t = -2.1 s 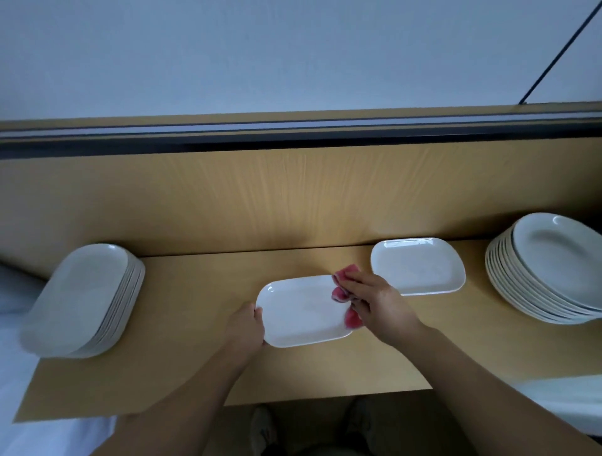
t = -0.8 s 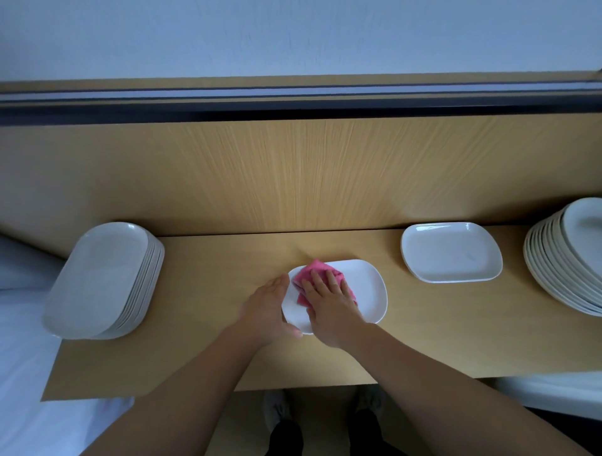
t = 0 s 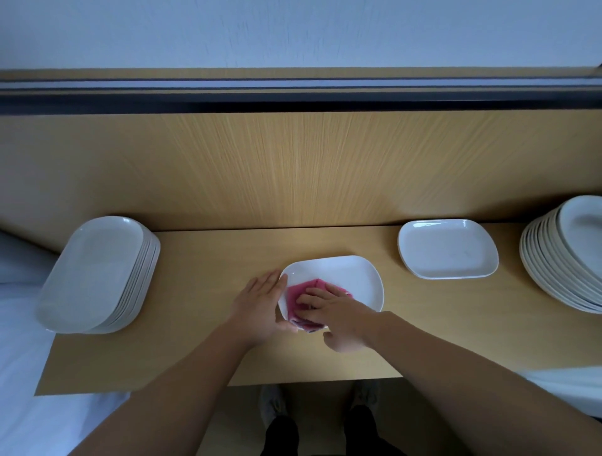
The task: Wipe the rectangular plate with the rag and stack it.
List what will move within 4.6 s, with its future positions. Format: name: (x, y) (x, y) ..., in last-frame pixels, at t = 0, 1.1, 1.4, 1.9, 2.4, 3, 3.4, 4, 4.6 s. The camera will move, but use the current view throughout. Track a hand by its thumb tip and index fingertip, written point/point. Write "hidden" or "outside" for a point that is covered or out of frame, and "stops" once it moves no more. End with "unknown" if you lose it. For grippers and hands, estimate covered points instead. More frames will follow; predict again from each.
pink rag: (309, 301) (349, 273) (360, 296) (364, 300) (377, 276) (370, 256) (351, 259) (319, 264) (368, 275)
white rectangular plate: (331, 291) (325, 291) (327, 291) (330, 289) (337, 272) (338, 287) (328, 279) (327, 290) (328, 286)
left hand: (301, 324)/(285, 267) (300, 318)/(305, 286) (300, 319)/(305, 285) (297, 317)/(303, 292) (310, 294)/(311, 288) (314, 270)/(309, 271) (299, 274)/(292, 239) (295, 277)/(295, 262) (292, 280)/(291, 269)
right hand: (323, 329)/(293, 309) (359, 287)/(347, 288) (372, 310)/(363, 318) (382, 304)/(357, 302) (402, 289)/(375, 286) (393, 269)/(364, 263) (373, 273)/(356, 274) (330, 267)/(301, 247) (355, 276)/(356, 281)

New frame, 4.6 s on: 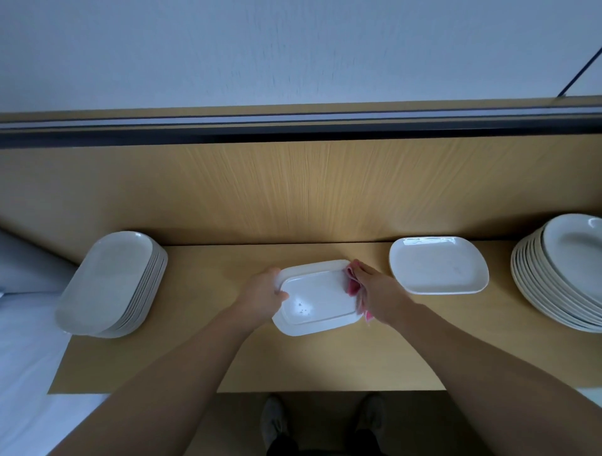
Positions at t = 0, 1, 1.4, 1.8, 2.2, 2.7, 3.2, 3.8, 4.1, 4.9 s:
pink rag: (357, 289) (350, 302) (338, 303) (330, 303) (316, 262) (316, 300) (325, 312) (345, 297) (342, 284) (208, 291)
white rectangular plate: (318, 298) (313, 298) (318, 289) (311, 289) (316, 293) (320, 291) (318, 283) (309, 275) (286, 260) (178, 258)
left hand: (284, 291)/(284, 281) (283, 304)/(277, 291) (289, 321)/(277, 289) (296, 330)/(292, 292) (300, 327)/(291, 292) (309, 320)/(299, 304) (307, 316)/(302, 296) (313, 313)/(303, 296) (289, 313)/(285, 297) (90, 349)/(103, 332)
right hand: (344, 289)/(346, 294) (350, 314)/(347, 295) (340, 316)/(332, 293) (335, 319)/(324, 293) (325, 278)/(307, 258) (324, 320)/(303, 300) (325, 334)/(314, 322) (357, 311)/(347, 309) (354, 293)/(336, 287) (231, 301)/(206, 291)

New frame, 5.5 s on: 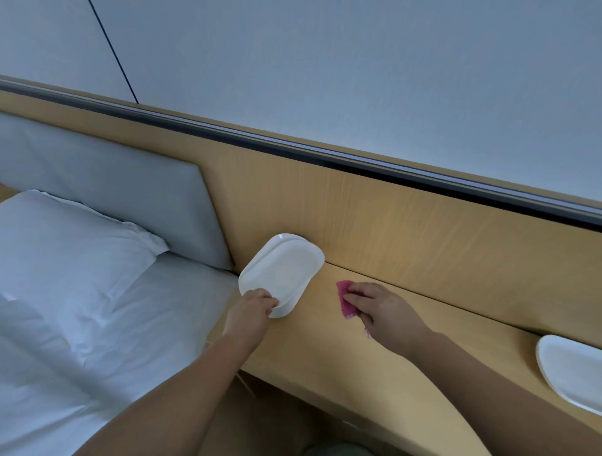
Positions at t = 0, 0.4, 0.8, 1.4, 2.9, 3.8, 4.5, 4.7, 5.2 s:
pink rag: (347, 299) (345, 298) (363, 298) (567, 378) outside (491, 344) (463, 347) (454, 348) (432, 353)
white rectangular plate: (283, 274) (276, 270) (274, 271) (239, 268) stops
white rectangular plate: (578, 373) (578, 373) (578, 373) (578, 373) (565, 369) (438, 366) (439, 370) (440, 369) (444, 367)
left hand: (265, 305)/(276, 297) (277, 298)/(277, 302) (303, 292)/(301, 280) (481, 332)/(474, 332) (532, 342)/(532, 341) (399, 336)/(399, 332) (410, 382)/(404, 327) (409, 379)/(403, 325) (416, 380)/(406, 328)
right hand: (364, 316)/(348, 300) (360, 314)/(345, 300) (378, 316)/(363, 298) (578, 397)/(563, 384) outside (498, 357)/(483, 345) (445, 366)/(451, 342) (434, 362)/(437, 338) (420, 373)/(403, 342)

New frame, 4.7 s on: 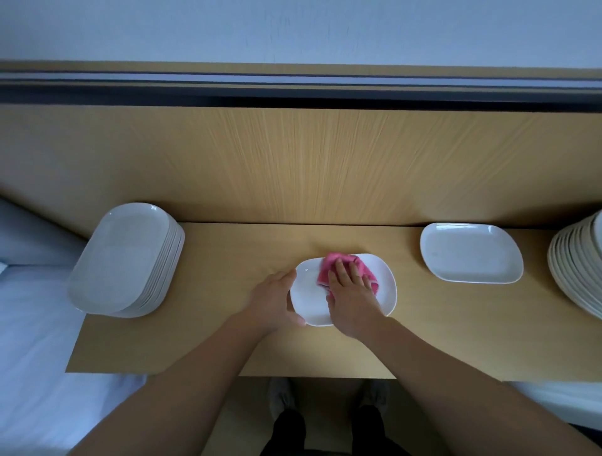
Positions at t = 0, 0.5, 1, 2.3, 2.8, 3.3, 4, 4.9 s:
pink rag: (345, 270) (325, 283) (337, 300) (362, 271) (370, 297) (377, 309) (392, 272) (370, 256)
white rectangular plate: (342, 290) (344, 287) (344, 286) (340, 286) (341, 286) (342, 284) (354, 262) (334, 275)
left hand: (306, 319)/(295, 264) (311, 319)/(297, 267) (309, 317)/(301, 269) (311, 314)/(307, 278) (313, 311)/(308, 279) (313, 320)/(306, 284) (329, 284)/(323, 283) (303, 255)/(300, 241)
right hand: (328, 292)/(330, 265) (315, 308)/(297, 282) (338, 322)/(319, 320) (376, 286)/(354, 276) (373, 309)/(360, 291) (390, 313)/(373, 303) (406, 282)/(392, 268) (384, 265)/(369, 253)

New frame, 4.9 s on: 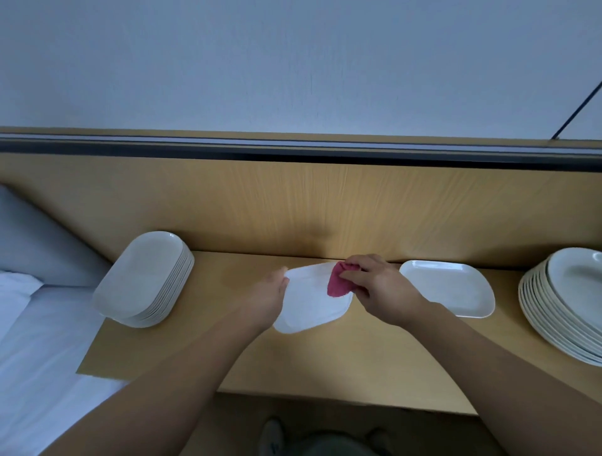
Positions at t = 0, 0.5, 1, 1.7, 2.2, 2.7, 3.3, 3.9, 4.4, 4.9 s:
pink rag: (341, 279) (301, 284) (293, 288) (338, 290) (359, 307) (356, 311) (333, 331) (310, 312) (312, 299) (337, 292)
white rectangular plate: (313, 297) (309, 310) (313, 304) (316, 307) (315, 315) (313, 322) (311, 308) (317, 305) stops
left hand: (286, 276)/(286, 266) (282, 302)/(285, 291) (287, 300)/(289, 289) (286, 300)/(283, 283) (286, 312)/(290, 292) (290, 352)/(282, 305) (311, 345)/(292, 315) (310, 337)/(289, 302) (310, 341)/(290, 303) (304, 337)/(287, 297)
right hand: (354, 288)/(340, 276) (316, 287)/(297, 277) (289, 296)/(288, 277) (339, 289)/(336, 292) (354, 313)/(352, 294) (353, 315)/(345, 304) (321, 340)/(320, 319) (303, 331)/(295, 311) (305, 308)/(303, 297) (330, 297)/(331, 278)

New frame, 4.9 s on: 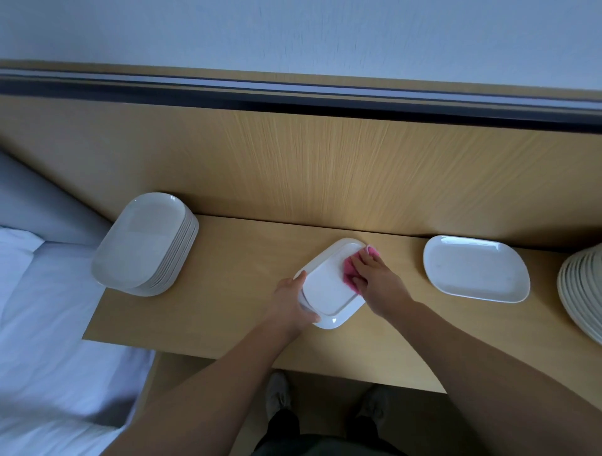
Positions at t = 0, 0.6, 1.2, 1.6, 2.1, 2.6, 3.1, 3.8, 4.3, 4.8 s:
pink rag: (357, 268) (354, 281) (330, 252) (260, 253) (203, 250) (200, 253) (332, 267) (520, 316) (522, 304) (513, 298)
white rectangular plate: (336, 282) (330, 275) (275, 225) (192, 228) (177, 234) (181, 231) (154, 237) stops
white rectangular plate: (476, 269) (476, 269) (476, 269) (476, 269) (476, 269) (476, 269) (476, 269) (476, 269) (471, 269) (445, 269)
left hand: (319, 315)/(300, 270) (323, 308)/(315, 274) (266, 278)/(266, 276) (156, 291)/(161, 288) (115, 282)/(130, 276) (136, 281)/(142, 271) (253, 259)/(269, 247) (429, 260)/(416, 260) (424, 261)/(429, 264) (394, 262)/(396, 261)
right hand: (349, 274)/(350, 252) (354, 288)/(353, 290) (335, 264)/(317, 243) (266, 262)/(249, 245) (212, 259)/(195, 249) (208, 261)/(192, 246) (335, 282)/(332, 283) (518, 325)/(513, 321) (523, 312)/(519, 313) (515, 310)/(521, 314)

